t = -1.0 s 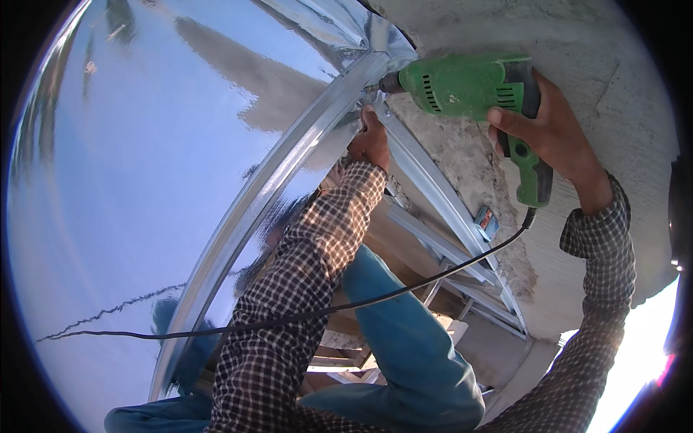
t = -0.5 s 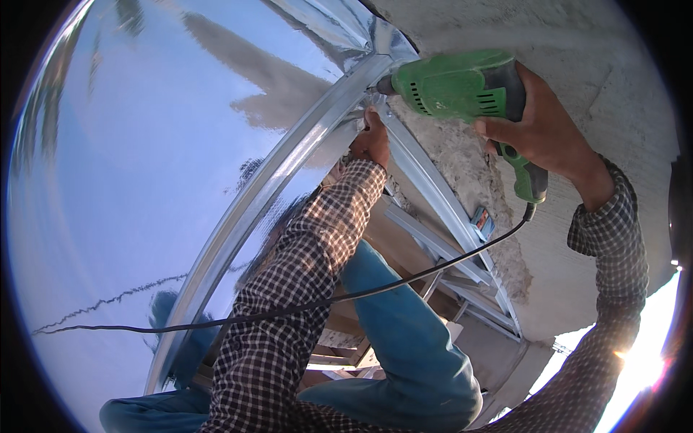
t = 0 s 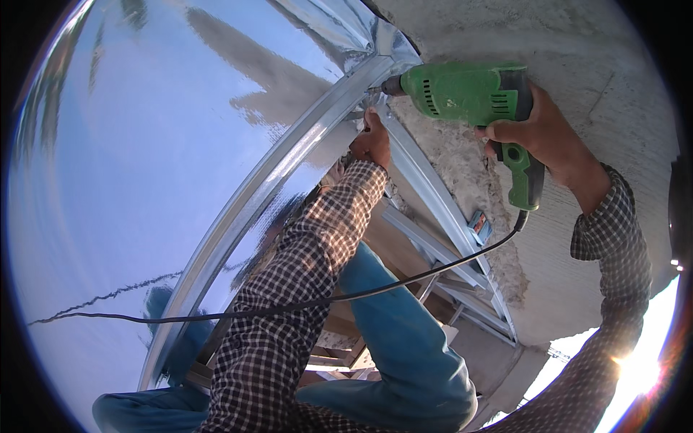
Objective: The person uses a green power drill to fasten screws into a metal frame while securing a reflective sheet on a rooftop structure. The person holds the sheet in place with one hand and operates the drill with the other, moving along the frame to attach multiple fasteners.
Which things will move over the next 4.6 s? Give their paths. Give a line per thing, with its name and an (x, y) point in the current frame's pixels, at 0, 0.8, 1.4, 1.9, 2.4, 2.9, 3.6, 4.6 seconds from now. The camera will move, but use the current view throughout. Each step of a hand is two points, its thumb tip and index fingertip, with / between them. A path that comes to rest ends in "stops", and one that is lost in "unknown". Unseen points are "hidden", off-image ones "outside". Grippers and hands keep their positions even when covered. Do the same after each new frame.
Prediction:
green corded power drill: (474, 96) (477, 96) (477, 85) (470, 75) (478, 80) (484, 85) (489, 93) (488, 94)
left hand: (375, 121)/(364, 110) (374, 117)/(365, 110) (383, 121)/(372, 130) (379, 116)/(365, 111) (381, 119)/(373, 121) (383, 116)/(369, 121) (387, 119)/(374, 127) (388, 112)/(376, 120)
right hand: (489, 134)/(489, 96) (494, 130)/(491, 93) (498, 120)/(500, 85) (494, 111)/(492, 73) (501, 115)/(500, 79) (505, 119)/(506, 88) (509, 129)/(511, 95) (509, 127)/(515, 90)

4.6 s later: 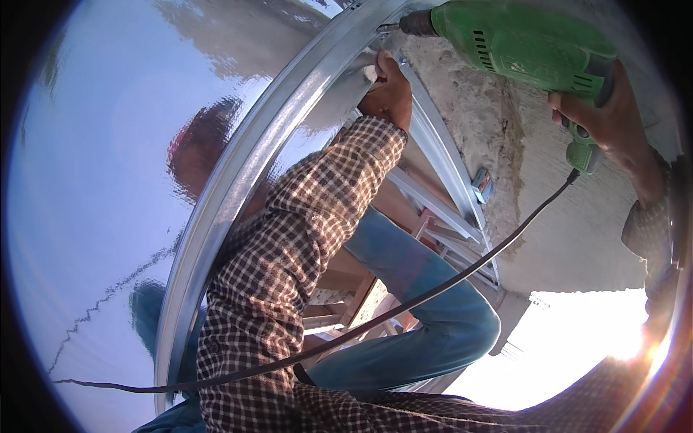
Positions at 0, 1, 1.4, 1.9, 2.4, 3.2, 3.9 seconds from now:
green corded power drill: (531, 52) (520, 48) (605, 162) (585, 220) (584, 214) (585, 208) (588, 260)
left hand: (390, 52)/(372, 60) (368, 58)/(353, 42) (392, 54)/(396, 65) (325, 202)/(313, 196) (219, 230)/(211, 230) (210, 252)/(203, 247) (203, 240)/(184, 224)
right hand: (554, 100)/(561, 57) (543, 91)/(548, 40) (600, 223)/(598, 192) (571, 288)/(569, 217) (561, 263)/(573, 198) (561, 247)/(577, 187) (561, 284)/(587, 229)

